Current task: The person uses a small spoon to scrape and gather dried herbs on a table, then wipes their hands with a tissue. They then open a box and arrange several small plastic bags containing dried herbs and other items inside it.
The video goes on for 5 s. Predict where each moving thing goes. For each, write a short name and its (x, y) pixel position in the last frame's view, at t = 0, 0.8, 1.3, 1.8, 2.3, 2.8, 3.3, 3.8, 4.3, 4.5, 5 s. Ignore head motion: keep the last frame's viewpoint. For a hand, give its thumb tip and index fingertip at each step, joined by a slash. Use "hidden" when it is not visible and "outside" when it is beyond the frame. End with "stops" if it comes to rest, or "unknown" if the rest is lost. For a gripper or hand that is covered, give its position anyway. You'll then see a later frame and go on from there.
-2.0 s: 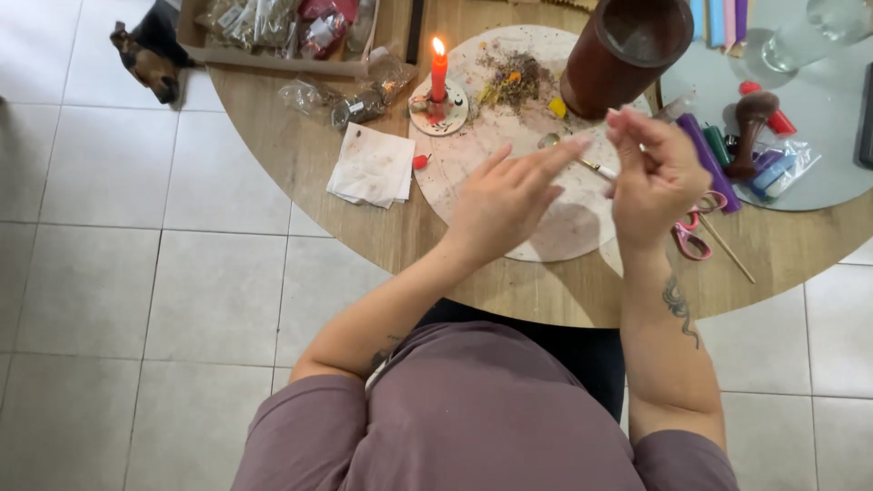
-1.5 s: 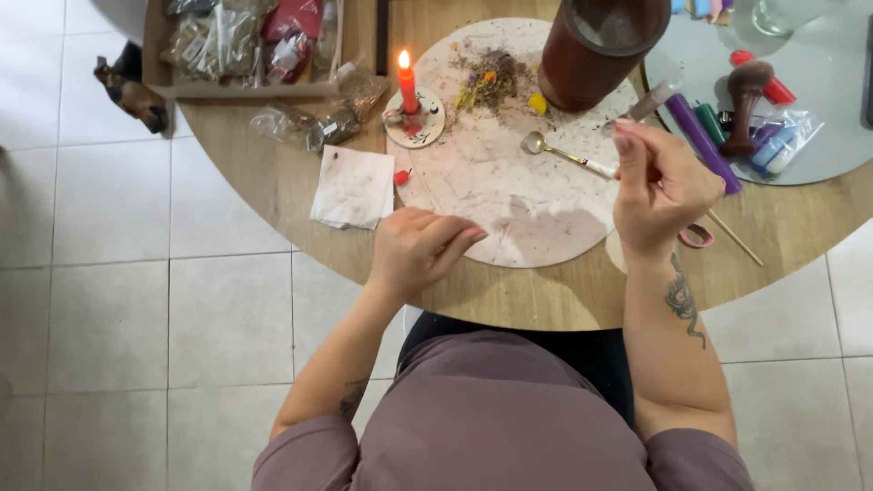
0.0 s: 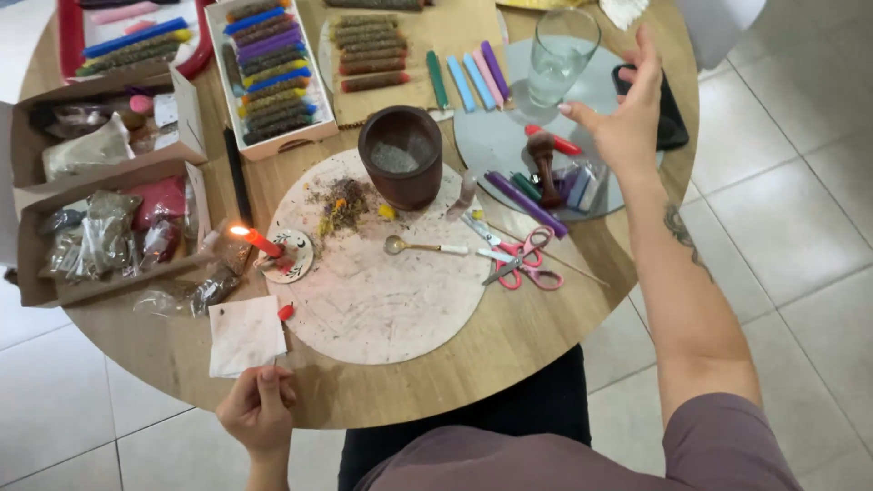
clear drinking glass: (561, 60) (631, 28) (546, 370) (535, 368) (520, 339) (545, 336) (558, 327) (562, 321) (566, 318) (562, 314) (594, 283)
left hand: (265, 362)/(285, 373) (285, 362)/(292, 379) (426, 304)/(401, 318) (434, 263)/(406, 280) (434, 257)/(403, 276) (435, 253)/(404, 275) (435, 254)/(405, 275) (437, 254)/(405, 274) (438, 254)/(406, 274) (438, 254)/(408, 274) (436, 251)/(418, 267)
right hand: (564, 102)/(640, 33) (565, 92)/outside (478, 434)/(463, 241) (533, 371)/(485, 298) (590, 375)/(543, 335) (569, 385)/(546, 324) (550, 373)/(572, 331) (560, 388)/(590, 341) (552, 389)/(593, 343) (536, 374)/(584, 336) (598, 335)/(689, 199)

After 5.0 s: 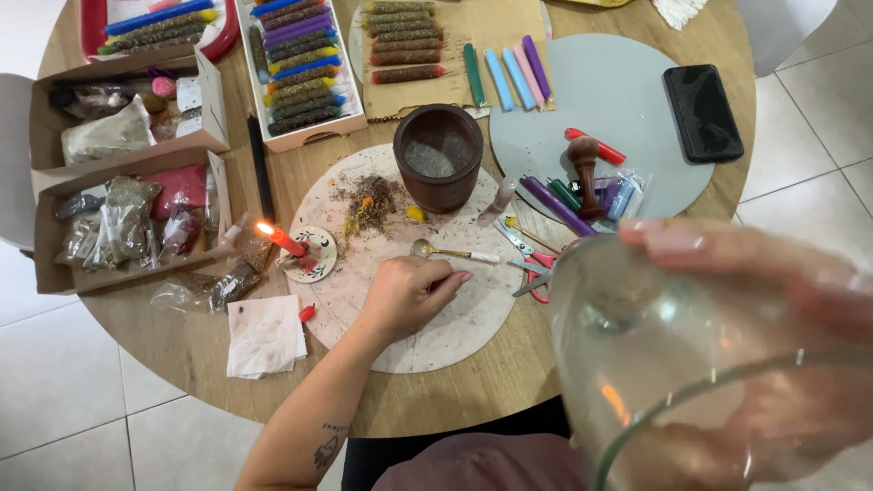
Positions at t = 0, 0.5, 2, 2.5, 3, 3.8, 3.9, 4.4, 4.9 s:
clear drinking glass: (689, 375) hidden (640, 73) (605, 104) stops
left hand: (464, 275)/(443, 289) (458, 270)/(429, 291) (454, 275)/(429, 291) (444, 282)/(422, 292) (464, 327)/(444, 327) (465, 286)/(450, 277) (462, 279)/(447, 273) (452, 309)/(429, 308) (83, 458)/(228, 354)

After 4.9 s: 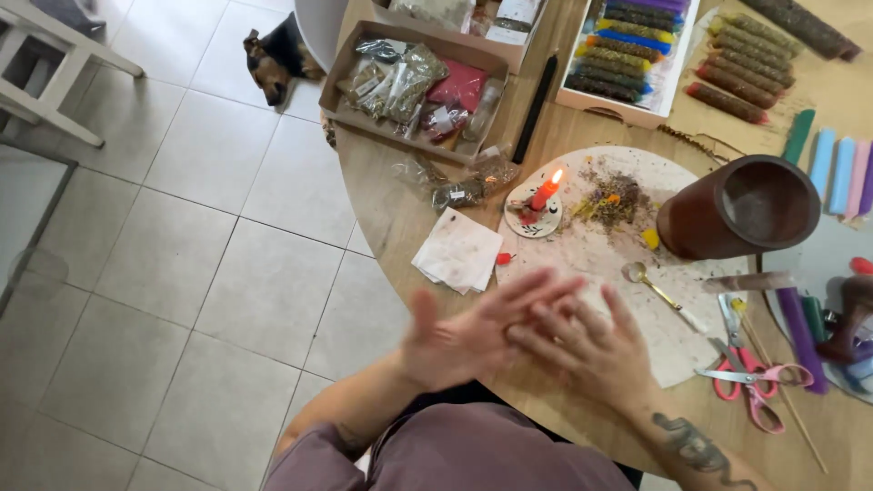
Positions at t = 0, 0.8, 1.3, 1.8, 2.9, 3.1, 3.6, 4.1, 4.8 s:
cardboard box with white-labelled packets: (457, 20) (457, 20) (457, 20) (457, 20) (457, 20) (457, 20) outside outside (571, 133)
left hand: (425, 299)/(558, 289) (456, 190)/(460, 180) (424, 214)/(431, 216) (429, 207)/(434, 213) (413, 181)/(418, 193) (375, 39)/(370, 36) outside/(375, 1) outside (407, 85)/(389, 126)
right hand: (543, 352)/(518, 324) (604, 332)/(613, 305) (604, 325)/(610, 302) (579, 328)/(597, 294) (595, 274)/(596, 239) (609, 274)/(621, 278) (625, 42)/(637, 43) (527, 34)/(537, 42) (753, 215)/(767, 249)

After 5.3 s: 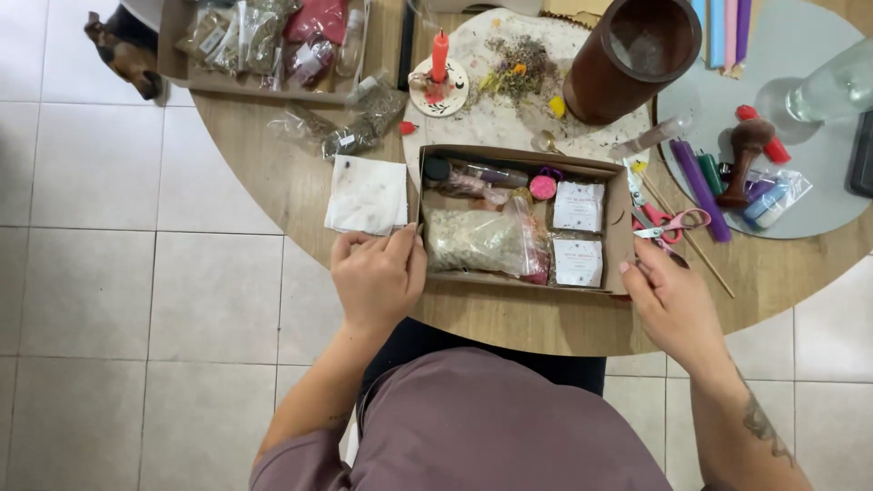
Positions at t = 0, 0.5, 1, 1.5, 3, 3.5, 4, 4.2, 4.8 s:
zip bag of pale dried herbs: (482, 241) (482, 241) (482, 241) (482, 241) (334, 192) (343, 208) (444, 212) (468, 215) (454, 262)
left hand: (410, 235)/(414, 239) (378, 212)/(398, 231) (378, 206)/(393, 230) (383, 204)/(401, 215) (342, 187)/(294, 136) (340, 199)/(306, 148) (425, 191)/(441, 179) (468, 180)/(473, 169) (458, 205)/(455, 203)
right hand: (626, 267)/(638, 277) (501, 92)/(494, 78) (415, 25)/(420, 22) (590, 70)/(607, 91) (500, 234)/(478, 225) (517, 239)/(466, 208) (465, 262)/(461, 194) (467, 250)/(469, 207) (476, 241)/(492, 250)

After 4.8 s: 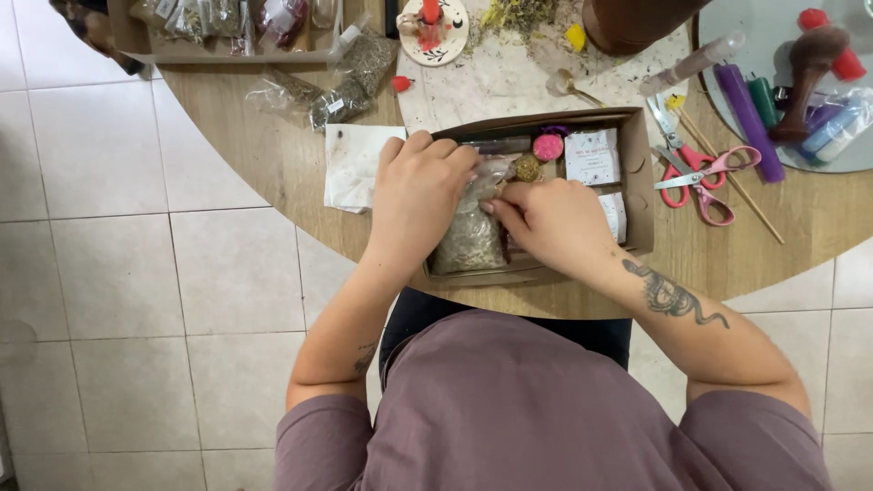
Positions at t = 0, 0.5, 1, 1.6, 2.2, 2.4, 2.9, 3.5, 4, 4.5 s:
zip bag of pale dried herbs: (471, 229) (462, 215) (464, 193) (467, 178) (482, 173) stops
small bag of dark red herbs: (518, 212) (518, 212) (518, 212) (518, 212) (518, 212) (518, 212) (544, 213) (552, 223) stops
left hand: (470, 169)/(466, 166) (441, 178)/(448, 154) (418, 175)/(408, 157) (425, 169)/(420, 149) (424, 170)/(418, 146) (430, 157)/(420, 136) (506, 199)/(506, 161) (540, 235)/(572, 214) (598, 261)/(593, 187) (623, 279)/(646, 183)
right hand: (494, 207)/(512, 215) (491, 243)/(478, 190) (483, 234)/(477, 179) (463, 319)/(448, 205) (466, 285)/(459, 205) (601, 167)/(596, 172) (551, 234)/(549, 204) (615, 210)/(621, 188) (775, 165)/(668, 114) (741, 232)/(625, 148)

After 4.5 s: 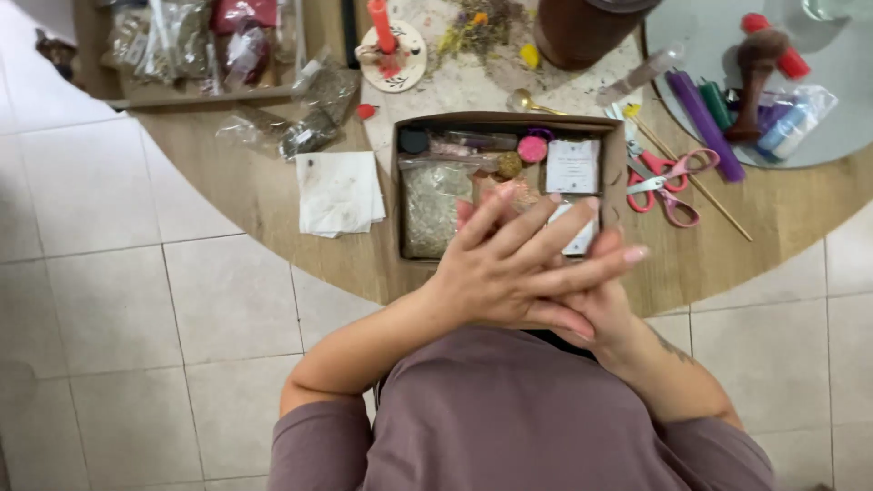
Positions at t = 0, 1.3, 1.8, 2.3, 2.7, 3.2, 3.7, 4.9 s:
white paper tissue: (340, 192) (344, 227) (327, 222) (340, 225) (295, 215) (339, 266) (297, 183) (355, 195)
left hand: (579, 295)/(594, 200) (304, 227)/(315, 223) (280, 222)/(291, 211) (309, 234)/(286, 231) (272, 218)/(296, 195) (314, 320)/(318, 274) (320, 213)/(295, 160) (476, 195)/(483, 180)
right hand: (678, 245)/(569, 169) (320, 213)/(330, 199) (307, 205)/(296, 207) (307, 196)/(325, 199) (299, 275)/(302, 249) (332, 363)/(359, 319) (570, 244)/(574, 179) (537, 175)/(515, 167)

